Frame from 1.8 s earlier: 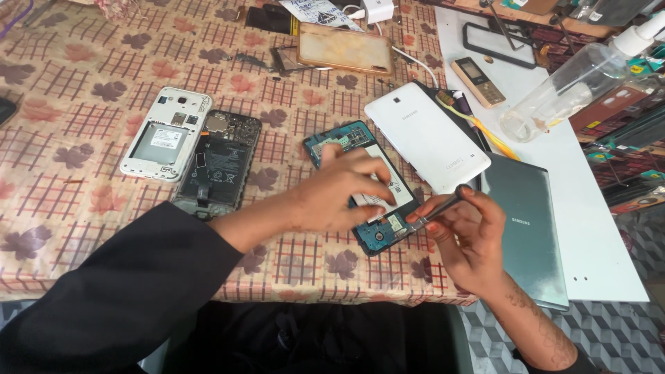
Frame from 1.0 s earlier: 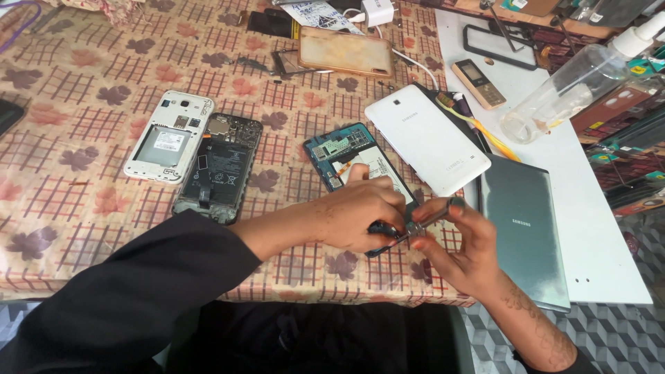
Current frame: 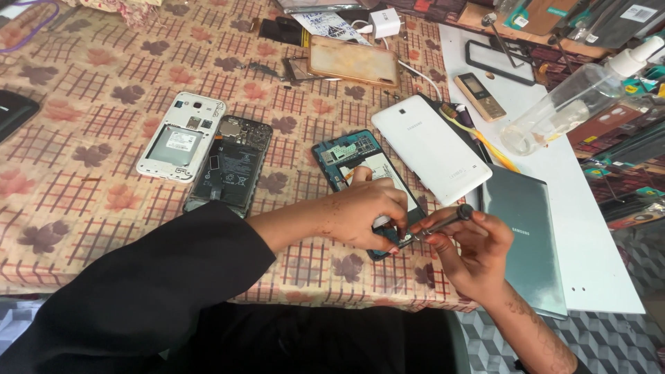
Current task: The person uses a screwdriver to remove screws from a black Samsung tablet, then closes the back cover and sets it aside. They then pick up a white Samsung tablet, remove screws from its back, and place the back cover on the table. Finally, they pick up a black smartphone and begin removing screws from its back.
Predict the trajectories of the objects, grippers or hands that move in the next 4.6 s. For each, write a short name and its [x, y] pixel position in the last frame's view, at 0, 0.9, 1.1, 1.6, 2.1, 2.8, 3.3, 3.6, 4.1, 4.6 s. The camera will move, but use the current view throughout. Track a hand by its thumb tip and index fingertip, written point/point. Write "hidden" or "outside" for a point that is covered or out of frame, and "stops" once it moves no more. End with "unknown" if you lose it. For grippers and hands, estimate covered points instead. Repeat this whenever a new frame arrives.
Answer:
silver precision screwdriver: [436, 225] [475, 219] [483, 220] [490, 216] [450, 219] [441, 222] [439, 231] stops
left hand: [395, 260]/[396, 237] [400, 245]/[400, 244] [396, 241]/[401, 240] [390, 240]/[406, 230] [388, 244]/[387, 225] [388, 245]/[392, 232] [390, 244]/[396, 240] stops
right hand: [433, 238]/[466, 208] [456, 232]/[512, 205] [462, 229]/[526, 207] [468, 227]/[533, 206] [441, 235]/[479, 200] [431, 237]/[476, 209] [433, 243]/[467, 215] stops

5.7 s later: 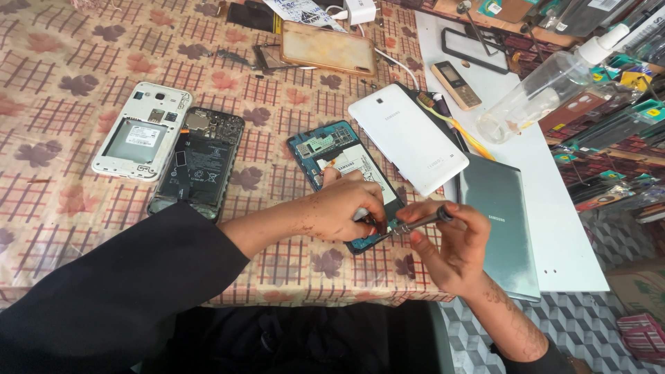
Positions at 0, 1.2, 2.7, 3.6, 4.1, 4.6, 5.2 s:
silver precision screwdriver: [419, 222] [468, 213] [428, 190] [424, 208] [421, 220] stops
white Samsung tablet back cover: [408, 139] [408, 139] [408, 139] [408, 139] [408, 139] [399, 131] [382, 142]
left hand: [371, 239]/[377, 233] [385, 238]/[400, 234] [248, 166]/[263, 160] [249, 159]/[260, 153] [243, 133]/[250, 134] [241, 123]/[250, 121] [303, 78]/[299, 98]
right hand: [411, 236]/[446, 208] [440, 226]/[496, 203] [421, 203]/[435, 161] [420, 214]/[421, 195] [425, 202]/[432, 180] [388, 154]/[421, 100] [375, 168]/[403, 110]

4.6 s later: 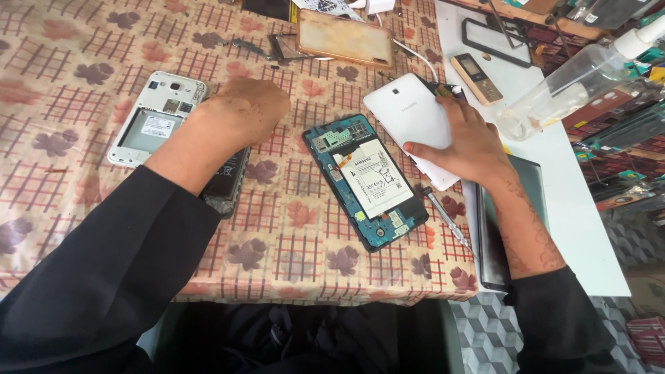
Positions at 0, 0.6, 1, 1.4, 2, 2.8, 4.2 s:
white Samsung tablet back cover: [418, 129] [402, 140] [364, 183] [362, 182] [375, 186] stops
left hand: [257, 117]/[266, 116] [322, 73]/[317, 93] [336, 144]/[321, 119] [329, 146]/[321, 125] [344, 199]/[347, 137] [343, 199]/[347, 122] [342, 167]/[333, 138]
right hand: [405, 152]/[441, 98] [393, 167]/[424, 108] [342, 210]/[373, 153] [339, 206]/[370, 153] [382, 173]/[396, 143] [376, 170]/[398, 145] [376, 153]/[367, 146]

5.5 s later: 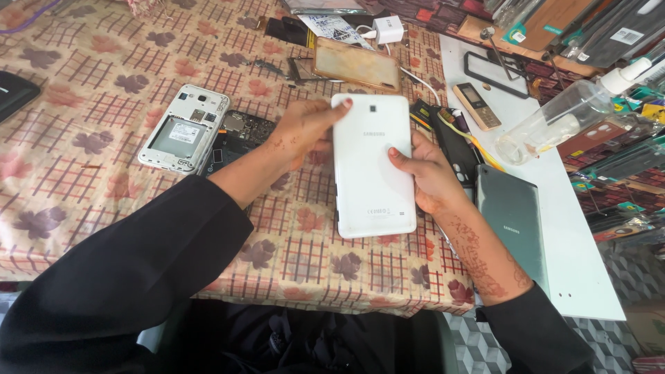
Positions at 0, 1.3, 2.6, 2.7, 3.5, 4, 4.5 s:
Samsung tablet body with cracked screen: [374, 165] [384, 158] [413, 139] [468, 119] [519, 189] [527, 231] [536, 233]
white Samsung tablet back cover: [374, 165] [381, 158] [411, 139] [466, 119] [518, 185] hidden hidden
black smartphone with exposed battery: [235, 156] [235, 156] [235, 156] [235, 156] [235, 156] [235, 156] [242, 168]
left hand: [347, 104]/[345, 119] [367, 163]/[369, 146] [294, 151]/[286, 85] [284, 157]/[279, 98] [232, 172]/[232, 123] stops
right hand: [389, 151]/[385, 133] [399, 147]/[396, 131] [432, 134]/[435, 114] [486, 114]/[503, 82] [495, 208]/[510, 208] [495, 231]/[481, 190] [489, 218]/[499, 187]

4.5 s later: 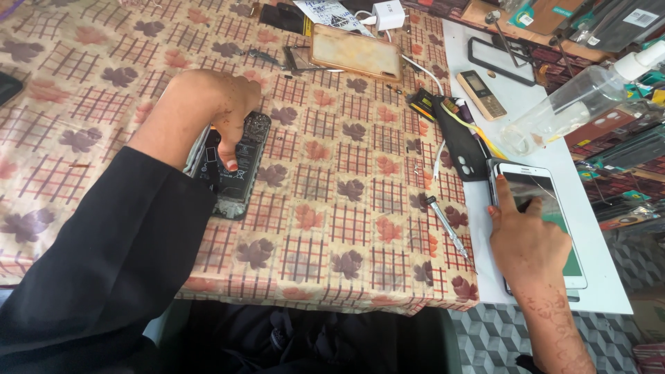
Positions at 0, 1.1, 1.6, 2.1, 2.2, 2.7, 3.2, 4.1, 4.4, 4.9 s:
silver precision screwdriver: [447, 225] [456, 192] [448, 89] [388, 98] [391, 103] [387, 116] [387, 118] [387, 121] stops
black smartphone with exposed battery: [235, 164] [348, 199] stops
left hand: [225, 171]/[226, 118] [350, 157]/[345, 146] [337, 130]/[339, 126] [330, 153]/[332, 130] [337, 184]/[344, 144] [338, 188]/[347, 152] [339, 188]/[347, 153] [339, 187]/[347, 158] [333, 184]/[345, 150] [331, 175]/[337, 145]
right hand: [491, 210]/[503, 179] [459, 191]/[459, 186] [423, 110]/[462, 68] [369, 123]/[407, 63] [375, 127]/[411, 69] [371, 140]/[404, 84] [372, 139]/[404, 85] [377, 137]/[409, 90] stops

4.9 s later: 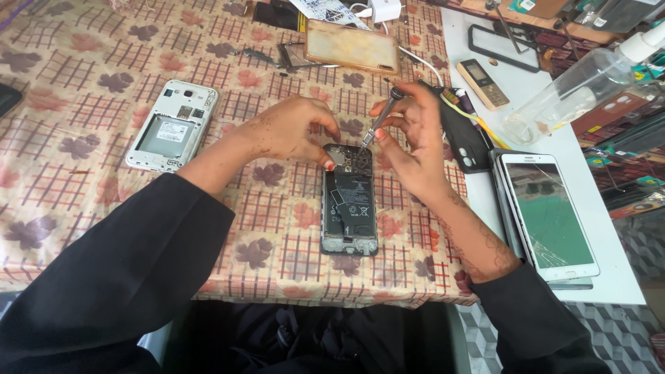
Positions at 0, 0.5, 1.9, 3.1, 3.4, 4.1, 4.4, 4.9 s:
right hand: [373, 132]/[404, 84] [369, 136]/[395, 87] [370, 133]/[398, 86] [367, 126]/[397, 79] [364, 128]/[396, 83] [370, 126]/[402, 77] [367, 129]/[396, 76] [363, 132]/[390, 83]

